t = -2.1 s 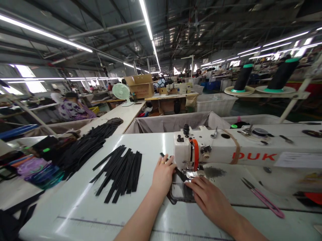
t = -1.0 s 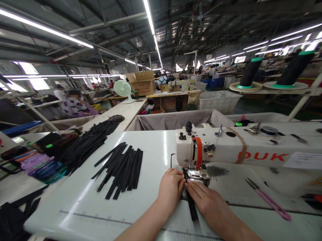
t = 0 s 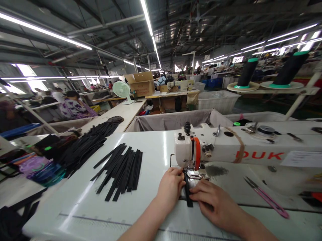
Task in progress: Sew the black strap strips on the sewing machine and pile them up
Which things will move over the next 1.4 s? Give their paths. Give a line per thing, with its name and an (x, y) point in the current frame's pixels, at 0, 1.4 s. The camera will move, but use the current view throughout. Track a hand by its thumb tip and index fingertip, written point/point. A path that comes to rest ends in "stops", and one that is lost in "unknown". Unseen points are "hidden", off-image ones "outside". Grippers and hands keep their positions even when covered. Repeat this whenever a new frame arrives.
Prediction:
black strap strip: (187, 187) (186, 176)
right hand: (200, 198)/(189, 198) (197, 188)/(187, 180)

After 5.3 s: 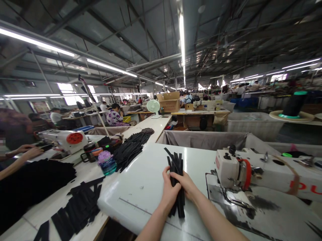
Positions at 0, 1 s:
bunch of black strap strips: (177, 182) (178, 172)

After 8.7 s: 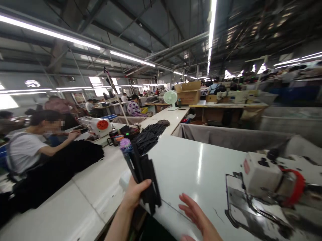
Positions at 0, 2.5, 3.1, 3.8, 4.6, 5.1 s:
bunch of black strap strips: (146, 181) outside outside outside outside outside
left hand: (152, 181)/(150, 173) outside/(311, 204) outside outside outside outside
right hand: (183, 234)/(184, 192) outside outside outside outside unknown

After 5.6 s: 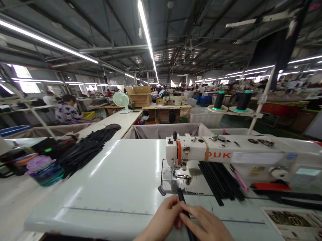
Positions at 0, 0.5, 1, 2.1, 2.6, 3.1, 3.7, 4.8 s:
black strap strip: (186, 214) (175, 191) (174, 195) (175, 198) (176, 197) (175, 193) (173, 179) (173, 176)
left hand: (185, 202)/(181, 209) (168, 180)/(172, 173) (170, 180)/(172, 175) (172, 180)/(173, 179) (171, 178)/(172, 176) (172, 182)/(175, 179) (172, 182)/(175, 179) (171, 178)/(174, 181)
right hand: (194, 218)/(179, 209) (180, 191)/(172, 186) (177, 194)/(171, 186) (181, 192)/(171, 185) (182, 186)/(171, 182) (179, 187)/(172, 185) (179, 191)/(174, 190) (179, 183)/(174, 181)

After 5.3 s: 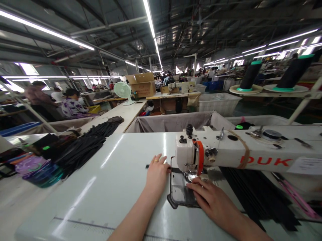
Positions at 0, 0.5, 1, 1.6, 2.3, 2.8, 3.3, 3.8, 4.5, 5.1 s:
black strap strip: (170, 169) (189, 212) (190, 204) (190, 200) (187, 184) (186, 179) (187, 179) (187, 178) (186, 178) (182, 174)
left hand: (168, 169)/(170, 170) (186, 189)/(184, 184) (185, 184)/(188, 190) (185, 185)/(188, 191) (187, 185)/(190, 189) (186, 184)/(190, 188) (185, 185)/(188, 179) (186, 186)/(187, 180) (185, 184)/(188, 185) (180, 173)/(181, 177)
right hand: (198, 192)/(187, 186) (198, 206)/(184, 201) (200, 200)/(186, 193) (193, 198)/(186, 192) (196, 200)/(188, 199) (195, 190)/(187, 184) (196, 191)/(188, 186) (196, 191)/(189, 188) (197, 192)/(190, 189) (230, 181)/(227, 183)

